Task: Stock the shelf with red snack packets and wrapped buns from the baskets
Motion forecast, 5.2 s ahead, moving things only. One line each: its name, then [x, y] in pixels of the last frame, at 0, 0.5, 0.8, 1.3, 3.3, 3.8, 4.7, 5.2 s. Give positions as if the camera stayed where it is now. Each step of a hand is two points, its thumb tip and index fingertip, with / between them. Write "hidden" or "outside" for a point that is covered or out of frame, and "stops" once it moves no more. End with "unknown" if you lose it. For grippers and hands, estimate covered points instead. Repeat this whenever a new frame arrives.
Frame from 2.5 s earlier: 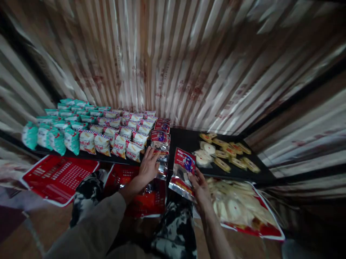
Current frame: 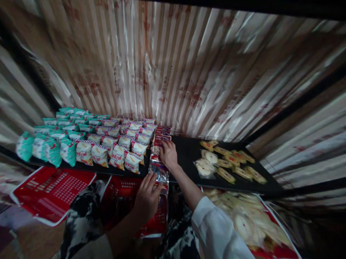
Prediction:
red and silver snack packet: [161, 152] [162, 146] [162, 142] [161, 142] [161, 147] stops
red and silver snack packet: hidden hidden hidden hidden hidden hidden [134, 227] [140, 207]
left hand: [156, 191]/[163, 184] [162, 172]/[165, 164] [171, 172]/[168, 159] [169, 172]/[167, 160] unknown
right hand: [161, 148]/[161, 141] [160, 143]/[159, 142] [157, 139]/[159, 134] [153, 140]/[157, 135] unknown

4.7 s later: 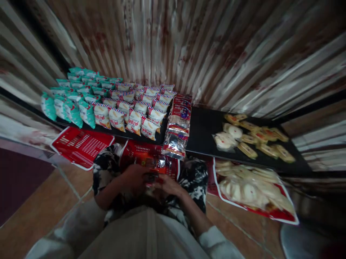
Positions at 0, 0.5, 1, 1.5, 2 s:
red and silver snack packet: [153, 181] [161, 167] [195, 164] [196, 146] [179, 134]
left hand: [147, 175]/[151, 174] [157, 148]/[158, 143] [186, 178]/[188, 172] [187, 153]/[188, 147] [172, 139]/[172, 130]
right hand: [152, 185]/[149, 182] [165, 175]/[162, 173] [200, 166]/[197, 161] [207, 145]/[206, 140] [190, 128]/[191, 123]

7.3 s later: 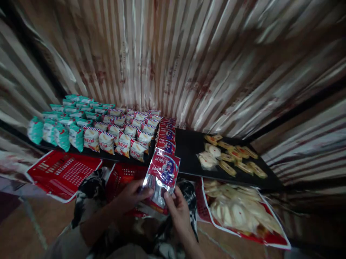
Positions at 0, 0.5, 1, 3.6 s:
red and silver snack packet: [161, 180] [186, 141] [173, 125] [168, 127]
left hand: [153, 191]/[154, 192] [174, 161]/[176, 146] [173, 141]/[179, 131] [161, 182]/[155, 165]
right hand: [165, 193]/[163, 185] [189, 148]/[190, 145] [176, 124]/[177, 124] [163, 120]/[163, 121]

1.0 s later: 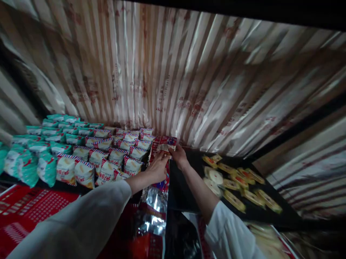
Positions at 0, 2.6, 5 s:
left hand: [164, 170]/[171, 156] [150, 229]/[143, 203] unknown
right hand: [168, 146]/[169, 145] [155, 140]/[154, 141] unknown

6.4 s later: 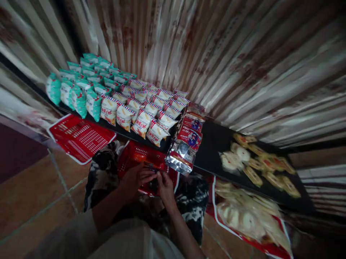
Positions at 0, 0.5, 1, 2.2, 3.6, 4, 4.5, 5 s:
red and silver snack packet: [150, 178] [155, 182] [180, 177] [201, 125] [196, 119] [196, 120] [192, 121] [192, 121]
left hand: [144, 165]/[149, 167] [149, 177]/[147, 174] [176, 182]/[170, 185] [192, 141]/[197, 135] [190, 134]/[196, 127] [192, 138]/[197, 133] [192, 163]/[197, 152] [190, 165]/[198, 152]
right hand: [157, 172]/[153, 171] [166, 178]/[159, 179] [195, 186]/[186, 174] [210, 125]/[212, 121] [192, 110]/[192, 108] stops

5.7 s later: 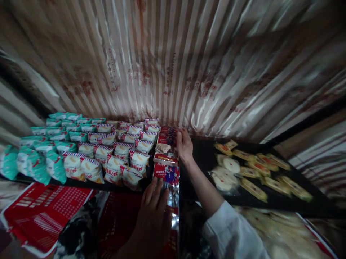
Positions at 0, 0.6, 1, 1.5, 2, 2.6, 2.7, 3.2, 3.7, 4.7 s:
left hand: [168, 209]/[170, 191] [168, 212]/[165, 188] [167, 207]/[161, 183] [167, 204]/[163, 182] [165, 204]/[161, 182] [165, 207]/[155, 181] [164, 208]/[154, 182] [162, 211]/[150, 189] [159, 208]/[150, 187] [154, 205]/[147, 187]
right hand: [179, 134]/[178, 129] [187, 166]/[178, 160] [186, 157]/[177, 154] [183, 150]/[175, 150] [180, 148]/[171, 151] [184, 151]/[176, 149] [184, 153]/[176, 151] [182, 164]/[174, 161] [179, 163]/[170, 163] [176, 137]/[168, 139]

